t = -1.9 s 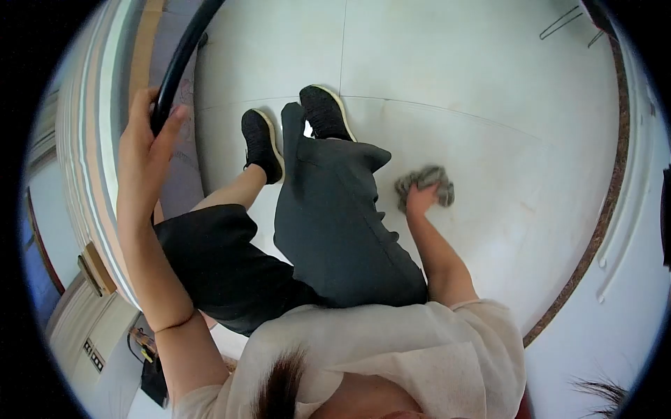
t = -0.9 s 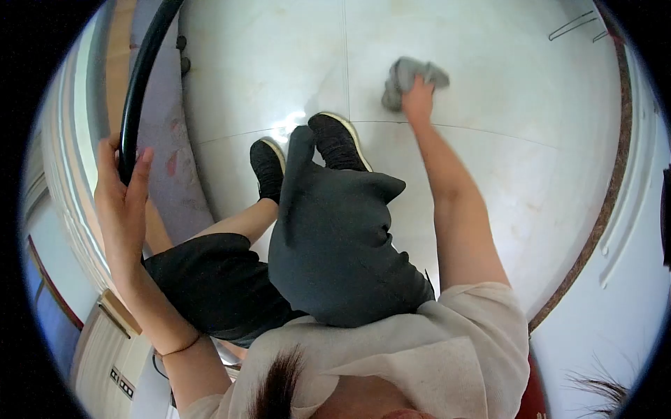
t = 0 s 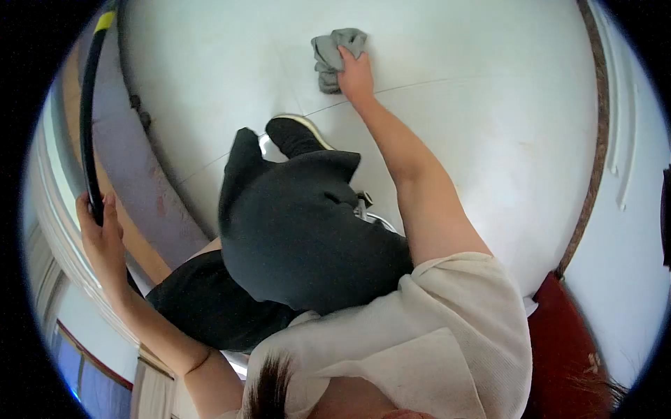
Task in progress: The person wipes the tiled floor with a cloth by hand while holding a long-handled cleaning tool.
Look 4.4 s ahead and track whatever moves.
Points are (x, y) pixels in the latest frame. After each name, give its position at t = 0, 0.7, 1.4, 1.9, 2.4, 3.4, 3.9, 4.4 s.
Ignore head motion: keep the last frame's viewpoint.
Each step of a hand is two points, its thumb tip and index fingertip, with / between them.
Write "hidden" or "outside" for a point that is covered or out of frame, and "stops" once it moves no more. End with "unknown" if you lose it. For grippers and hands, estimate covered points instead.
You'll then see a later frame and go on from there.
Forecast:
gray cleaning cloth: (335, 56) (440, 232) (444, 114) (476, 119) (460, 236) (505, 93) (502, 190) (481, 21)
long black and yellow floor scraper: (88, 157) (110, 113) (166, 75) (150, 75) (472, 41) (485, 23) (539, 65) (551, 61)
left hand: (110, 193)/(102, 192) (125, 167)/(116, 166) (168, 134)/(155, 134) (151, 151)/(140, 149) (440, 169)/(404, 153) (475, 167)/(457, 148) (507, 166)/(492, 132) (516, 175)/(499, 158)
right hand: (347, 75)/(342, 52) (436, 231)/(450, 232) (425, 118)/(449, 107) (464, 136)/(484, 119) (456, 232)/(469, 233) (491, 103)/(507, 93) (492, 187)/(504, 188) (490, 30)/(498, 23)

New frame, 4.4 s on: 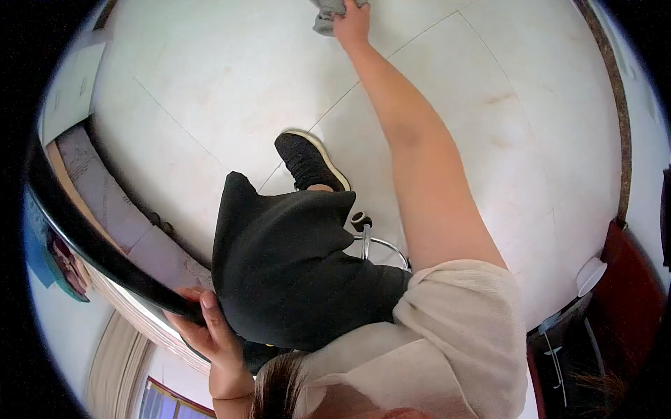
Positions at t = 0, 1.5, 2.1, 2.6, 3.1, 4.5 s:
gray cleaning cloth: (331, 14) (416, 86) outside (355, 128) (279, 65) (222, 247)
long black and yellow floor scraper: (131, 274) (138, 278) (140, 255) (131, 266) (124, 301) hidden
left hand: (199, 294)/(189, 288) (207, 288)/(197, 280) (189, 282)/(179, 275) (151, 274)/(154, 272) (130, 300)/(135, 295) (141, 345)/(141, 346)
right hand: (347, 13)/outside (425, 112)/(421, 90) (353, 10)/outside (367, 149)/(360, 127) (299, 80)/(291, 62) (224, 239)/(213, 241)

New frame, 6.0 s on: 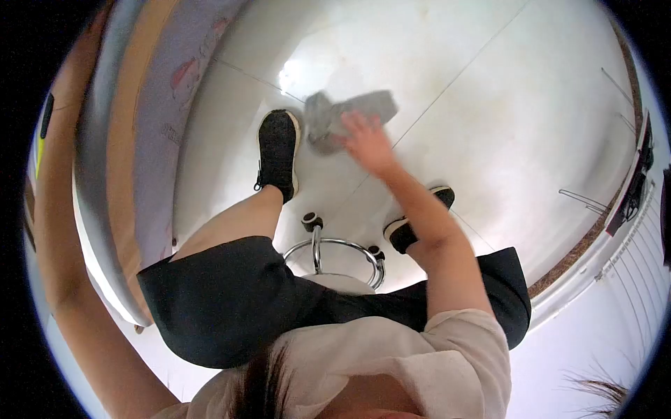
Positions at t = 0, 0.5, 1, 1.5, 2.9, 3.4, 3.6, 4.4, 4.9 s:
gray cleaning cloth: (346, 117) (402, 73) (460, 101) (312, 113) (351, 44) (239, 94) (341, 13) outside (387, 49)
long black and yellow floor scraper: hidden hidden (56, 110) hidden (93, 55) hidden hidden outside outside
right hand: (354, 141)/(340, 130) (413, 101)/(413, 86) (454, 116)/(460, 104) (323, 135)/(305, 125) (373, 59)/(352, 38) (267, 101)/(254, 93) (361, 27)/(355, 19) outside (417, 69)/(391, 54)

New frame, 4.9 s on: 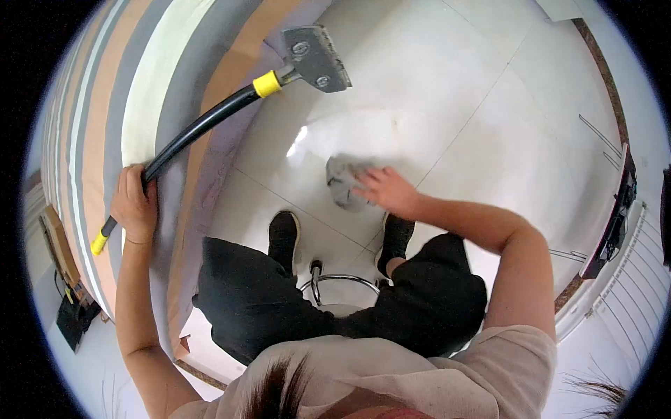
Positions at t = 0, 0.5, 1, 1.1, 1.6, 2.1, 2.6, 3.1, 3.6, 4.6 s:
gray cleaning cloth: (352, 181) (431, 94) (395, 171) (424, 149) (412, 169) (471, 145) (483, 163) (430, 326) (412, 307) (451, 258)
long black and yellow floor scraper: (183, 138) (168, 140) (163, 137) (161, 136) (158, 135) (171, 130) (171, 132) (230, 120) (572, 296) (540, 219)
left hand: (147, 177)/(141, 166) (142, 176)/(136, 168) (143, 173)/(136, 167) (141, 172)/(135, 166) (142, 172)/(134, 164) (146, 172)/(138, 164) (149, 173)/(138, 167) (208, 222)/(179, 205) (561, 306)/(568, 290) (515, 244)/(507, 223)
right hand: (376, 196)/(355, 186) (437, 113)/(435, 101) (414, 186)/(407, 174) (437, 167)/(435, 155) (423, 185)/(418, 173) (471, 171)/(472, 155) (482, 182)/(489, 167) (424, 329)/(439, 330) (401, 306)/(419, 312) (445, 274)/(458, 263)

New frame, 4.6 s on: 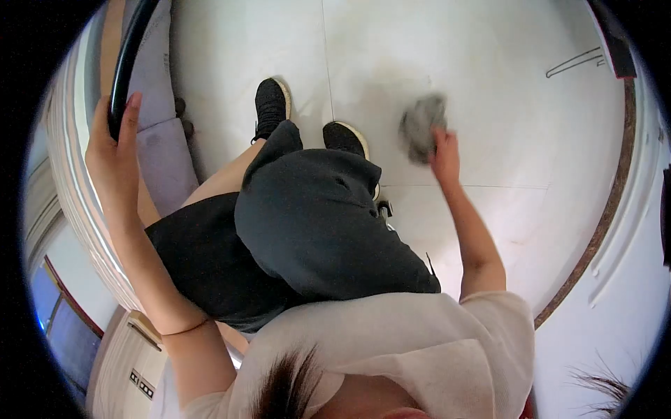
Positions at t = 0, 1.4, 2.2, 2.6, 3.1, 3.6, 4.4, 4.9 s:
gray cleaning cloth: (423, 128) (365, 36) (433, 143) (424, 68) (469, 226) (470, 221) (488, 21) (476, 103)
long black and yellow floor scraper: (121, 79) (114, 76) (126, 37) outside outside outside hidden hidden
left hand: (136, 98)/(130, 100) (127, 98)/(125, 109) (144, 64)/(135, 65) (146, 26)/(141, 39) outside outside outside outside
right hand: (432, 150)/(434, 127) (376, 43)/(365, 30) (443, 153)/(435, 137) (441, 90)/(444, 66) (468, 232)/(483, 229) (455, 222)/(484, 221) (478, 33)/(495, 24) (466, 121)/(473, 96)

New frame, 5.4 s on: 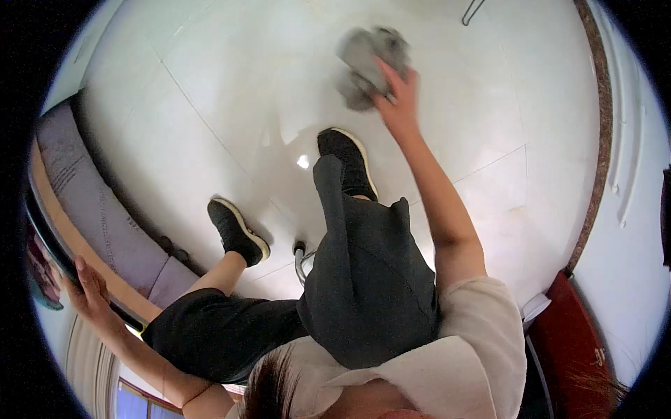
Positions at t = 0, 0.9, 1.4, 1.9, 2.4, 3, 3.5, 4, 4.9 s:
gray cleaning cloth: (372, 65) (412, 41) (417, 96) (414, 63) (462, 243) (482, 223) (498, 205) (487, 210) (408, 8)
long black and yellow floor scraper: (58, 249) (63, 225) (54, 236) (43, 250) hidden hidden hidden hidden hidden
left hand: (80, 263)/(78, 253) (82, 243)/(83, 236) (77, 252)/(80, 251) (67, 275)/(67, 265) (56, 267)/(50, 250) unknown
right hand: (374, 95)/(378, 60) (402, 55)/(408, 33) (416, 114)/(423, 86) (413, 87)/(430, 59) (457, 249)/(473, 240) (465, 201)/(475, 190) (487, 220)/(502, 207) (481, 221)/(497, 209) (403, 23)/(400, 5)

